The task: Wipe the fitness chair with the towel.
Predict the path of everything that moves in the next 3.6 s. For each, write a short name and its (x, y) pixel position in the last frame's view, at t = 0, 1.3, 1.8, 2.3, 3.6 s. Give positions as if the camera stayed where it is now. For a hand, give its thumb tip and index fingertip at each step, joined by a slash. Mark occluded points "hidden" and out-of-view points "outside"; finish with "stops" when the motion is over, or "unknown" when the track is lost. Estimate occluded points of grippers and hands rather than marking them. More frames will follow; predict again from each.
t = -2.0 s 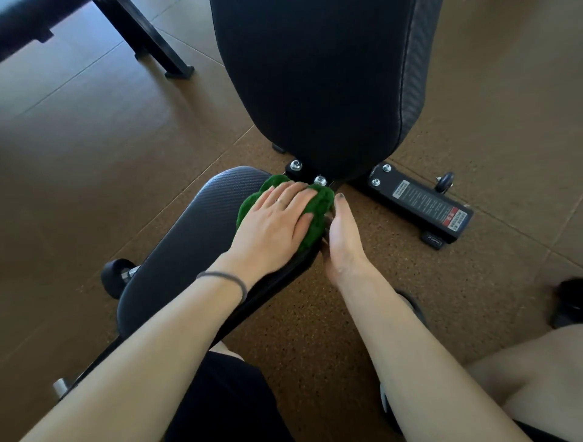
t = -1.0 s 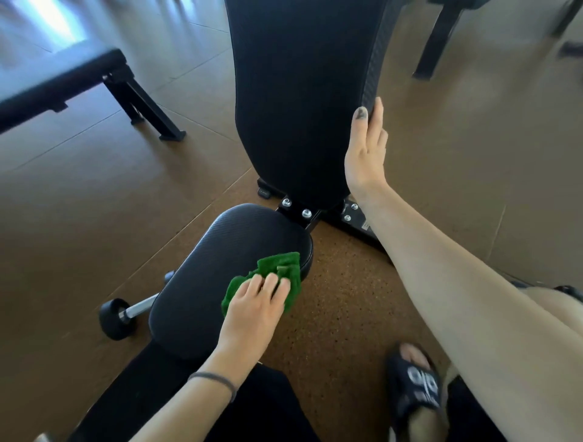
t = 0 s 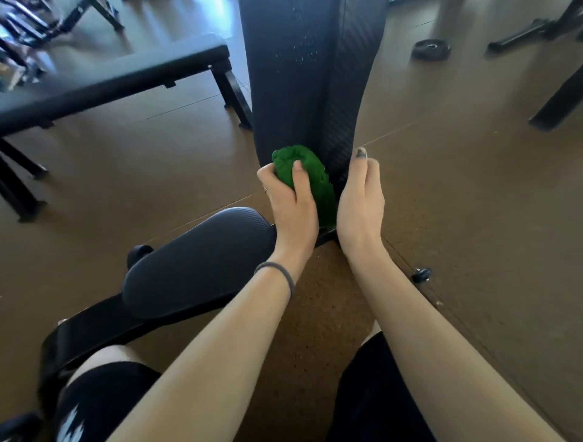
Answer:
green towel: (305, 182) (265, 149) (273, 125) (282, 94) outside
left hand: (297, 161)/(290, 168) (257, 139)/(261, 150) unknown
right hand: (364, 154)/(344, 173) (350, 108)/(341, 113) unknown

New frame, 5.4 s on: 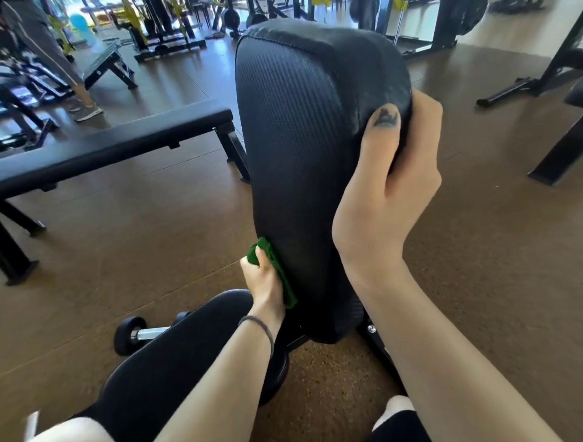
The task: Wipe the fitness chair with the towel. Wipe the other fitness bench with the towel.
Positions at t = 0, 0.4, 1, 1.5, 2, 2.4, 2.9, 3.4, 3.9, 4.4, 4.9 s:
green towel: (274, 269) (254, 217) (308, 239) (309, 234) (296, 279) (377, 376) hidden hidden outside outside outside
left hand: (258, 241)/(264, 249) (238, 204)/(245, 211) (281, 225)/(289, 233) (285, 218)/(290, 230) (276, 250)/(283, 260) (392, 258)/(439, 313) unknown

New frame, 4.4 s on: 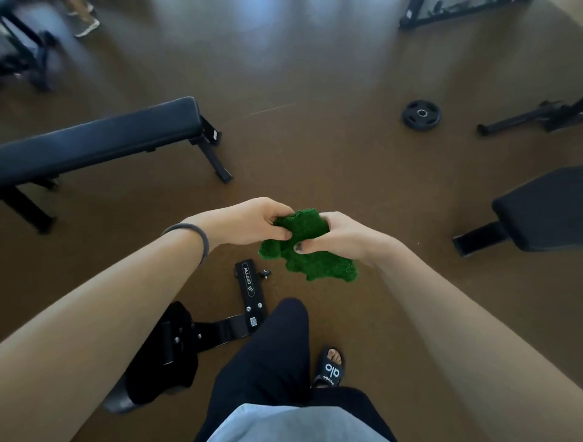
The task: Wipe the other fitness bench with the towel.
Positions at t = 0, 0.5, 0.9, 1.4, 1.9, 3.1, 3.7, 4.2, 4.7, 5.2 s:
green towel: (308, 246) (266, 135) (222, 91) (184, 61) (169, 57) (182, 108) (188, 119) stops
left hand: (290, 234)/(303, 232) (243, 129)/(251, 125) (204, 75)/(206, 82) (146, 48)/(153, 58) (141, 90)/(129, 88) (160, 126)/(158, 127) stops
right hand: (299, 248)/(292, 234) (258, 130)/(252, 121) (218, 86)/(214, 86) (185, 56)/(183, 62) (166, 61)/(164, 57) (177, 117)/(174, 113) (185, 119)/(182, 118) (188, 119)/(185, 118) stops

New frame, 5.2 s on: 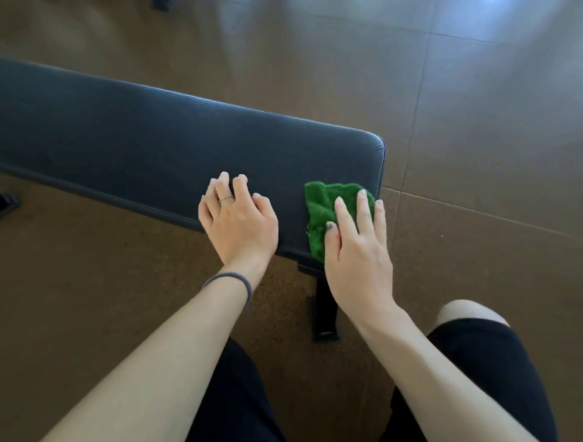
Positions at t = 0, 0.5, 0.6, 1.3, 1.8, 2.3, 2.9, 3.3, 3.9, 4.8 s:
green towel: (339, 219) (332, 212) (317, 230) (280, 220) (278, 217) (284, 212) (274, 152) (277, 148) (354, 149) (286, 156)
left hand: (253, 197)/(245, 186) (228, 186)/(224, 181) (225, 185)/(224, 180) (197, 172)/(206, 172) (198, 171)/(207, 173) (195, 171)/(205, 173) (192, 172)/(203, 176) (190, 175)/(201, 177) (193, 178)/(202, 178) (189, 165)/(197, 170)
right hand: (334, 225)/(342, 202) (316, 213)/(329, 190) (284, 224)/(300, 200) (247, 237)/(257, 200) (240, 228)/(248, 191) (240, 212)/(248, 184) (242, 144)/(249, 126) (245, 131)/(252, 115) (335, 132)/(343, 132) (243, 150)/(253, 131)

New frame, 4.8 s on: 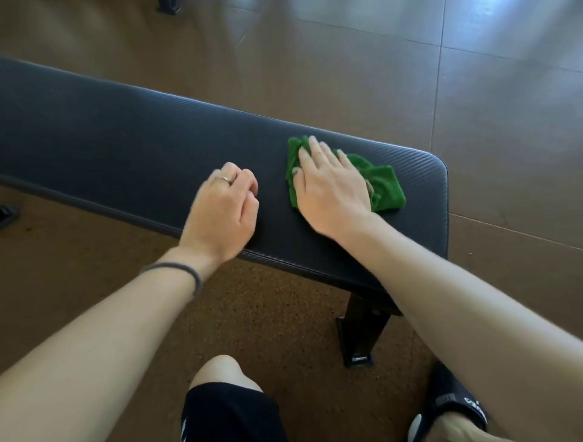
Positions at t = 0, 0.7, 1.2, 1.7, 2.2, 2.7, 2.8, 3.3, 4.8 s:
green towel: (342, 178) (280, 226) (284, 228) (293, 231) (284, 216) (240, 169) (242, 181) (261, 128) (168, 193)
left hand: (242, 188)/(247, 192) (175, 176)/(185, 180) (171, 175)/(183, 179) (166, 176)/(179, 177) (167, 176)/(178, 177) (146, 183)/(140, 167) (141, 183)/(134, 167) (140, 181)/(137, 163) (50, 178)/(58, 157)
right hand: (298, 171)/(303, 149) (236, 231)/(232, 200) (244, 249)/(241, 211) (258, 260)/(250, 219) (239, 233)/(232, 202) (198, 180)/(196, 156) (197, 194)/(190, 171) (230, 122)/(232, 109) (136, 224)/(122, 190)

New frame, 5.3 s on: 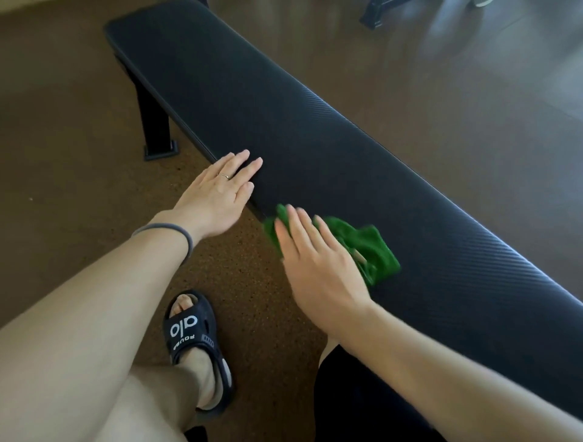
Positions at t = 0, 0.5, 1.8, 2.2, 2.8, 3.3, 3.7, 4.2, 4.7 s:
green towel: (330, 245) (312, 209) (268, 162) (299, 130) (314, 106) (370, 152) (330, 117) (289, 136) (261, 155)
left hand: (249, 179)/(256, 155) (242, 156)/(250, 150) (238, 114)/(259, 101) (237, 112)/(257, 99) (237, 113)/(257, 101) (236, 113)/(256, 101) (235, 112)/(255, 101) (234, 114)/(256, 103) (228, 106)/(249, 96)
right hand: (302, 264)/(295, 222) (270, 201)/(281, 173) (231, 147)/(260, 130) (271, 112)/(287, 102) (296, 101)/(301, 93) (340, 137)/(360, 132) (316, 114)/(325, 106) (273, 134)/(277, 118) (244, 167)/(244, 153)

